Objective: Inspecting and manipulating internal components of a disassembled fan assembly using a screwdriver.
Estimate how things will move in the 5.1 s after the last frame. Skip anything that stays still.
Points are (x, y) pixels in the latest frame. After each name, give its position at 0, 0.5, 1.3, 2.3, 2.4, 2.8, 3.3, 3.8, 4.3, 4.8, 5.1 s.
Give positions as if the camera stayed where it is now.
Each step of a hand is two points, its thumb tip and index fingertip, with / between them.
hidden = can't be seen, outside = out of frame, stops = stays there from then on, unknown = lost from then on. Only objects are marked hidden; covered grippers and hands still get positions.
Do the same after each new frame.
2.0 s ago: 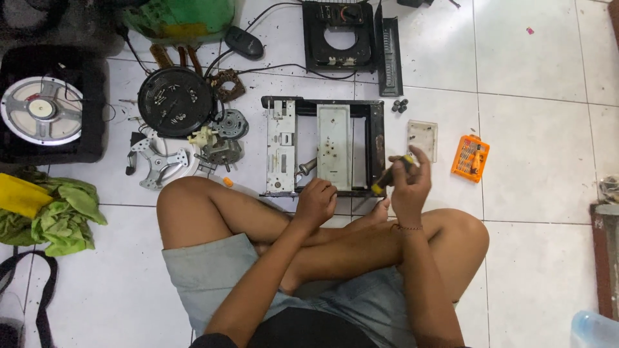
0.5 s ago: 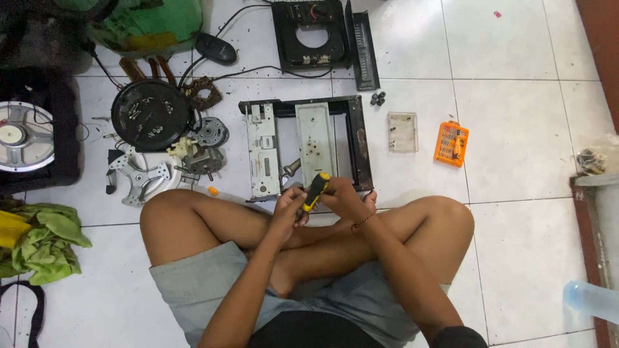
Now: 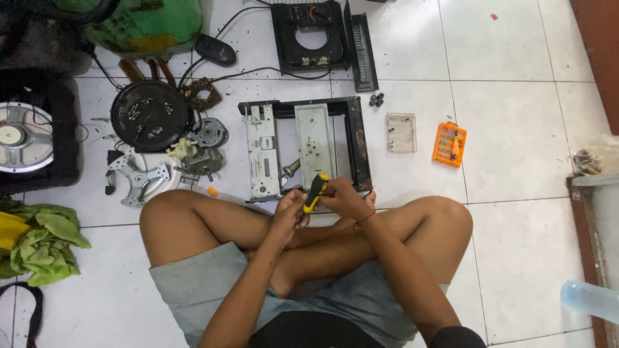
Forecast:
yellow and black screwdriver: (312, 197) (299, 190) (297, 188) (296, 188) (297, 188) (296, 189) (296, 188) (293, 185) (298, 188) (301, 191) (302, 193)
clear plastic tray: (401, 132) (401, 132) (401, 132) (399, 134) (395, 135) (387, 136) stops
orange screwdriver bit case: (449, 145) (449, 145) (449, 145) (449, 145) (449, 145) (449, 145) (449, 145) (447, 141) (426, 129) (415, 134) (413, 136)
left hand: (305, 194)/(304, 200) (291, 193)/(302, 197) (294, 198)/(303, 191) (295, 200)/(302, 195) (295, 200)/(301, 196) (296, 201)/(303, 194) (296, 200)/(301, 195) (293, 198)/(300, 190) (299, 202)/(303, 194) (302, 205)/(306, 195) (305, 209)/(308, 198)
right hand: (319, 197)/(317, 199) (374, 156)/(366, 154) (402, 148)/(396, 145) (387, 152)/(413, 137) (384, 154)/(409, 137) (387, 149)/(405, 136) (388, 159)/(381, 156) (435, 147)/(468, 146) (418, 151)/(435, 147) (410, 159)/(429, 152) (413, 156)/(429, 146)

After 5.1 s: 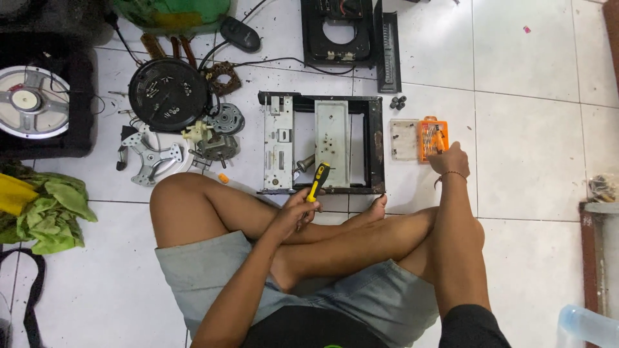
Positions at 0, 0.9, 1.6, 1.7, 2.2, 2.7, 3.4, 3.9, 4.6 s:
yellow and black screwdriver: (316, 187) (378, 185) (429, 169) (428, 169) (375, 168) (338, 183) (324, 188) stops
left hand: (318, 203)/(322, 192) (312, 208)/(313, 198) (278, 174)/(262, 166) (277, 173)/(262, 168) (276, 175)/(261, 167) (274, 180)/(264, 166) (278, 184)/(270, 168) (286, 189)/(269, 170) (289, 187)/(270, 170)
right hand: (429, 160)/(447, 151) (389, 172)/(388, 173) (463, 173)/(445, 173) (462, 174)/(443, 173) (405, 165)/(390, 161) (342, 187)/(349, 175) (324, 187)/(331, 181) (323, 186)/(330, 181) (318, 189)/(327, 182)

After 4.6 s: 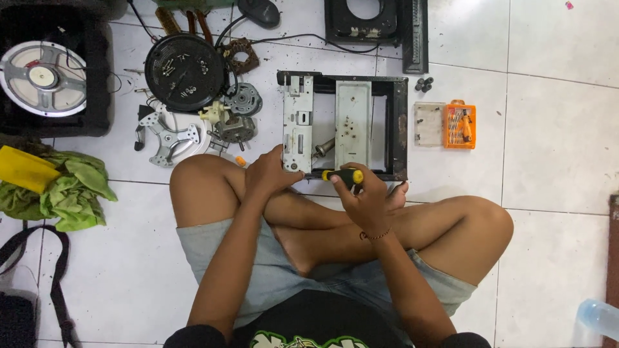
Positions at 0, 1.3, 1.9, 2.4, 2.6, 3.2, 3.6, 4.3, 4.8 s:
yellow and black screwdriver: (337, 176) (310, 172) (309, 173) (311, 169) (312, 168) (308, 171) hidden hidden (301, 171)
left hand: (304, 174)/(285, 156) (299, 173)/(285, 160) (301, 172)/(286, 159) (301, 173)/(286, 160) (302, 172)/(286, 160) (300, 172)/(286, 158) (300, 171)/(286, 156) (302, 170)/(286, 153) (305, 172)/(304, 168)
right hand: (334, 177)/(344, 170) (313, 172)/(318, 155) (315, 165)/(326, 172) (319, 172)/(324, 179) (312, 172)/(312, 155) (317, 166)/(327, 171) (317, 164)/(328, 163) (316, 167)/(316, 159) (311, 167)/(315, 168)

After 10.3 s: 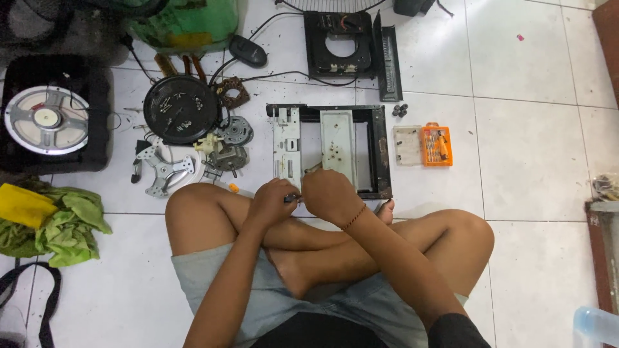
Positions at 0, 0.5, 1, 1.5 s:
right hand: (312, 191)/(316, 192) (300, 192)/(301, 188) (301, 191)/(312, 182) (305, 180)/(324, 185)

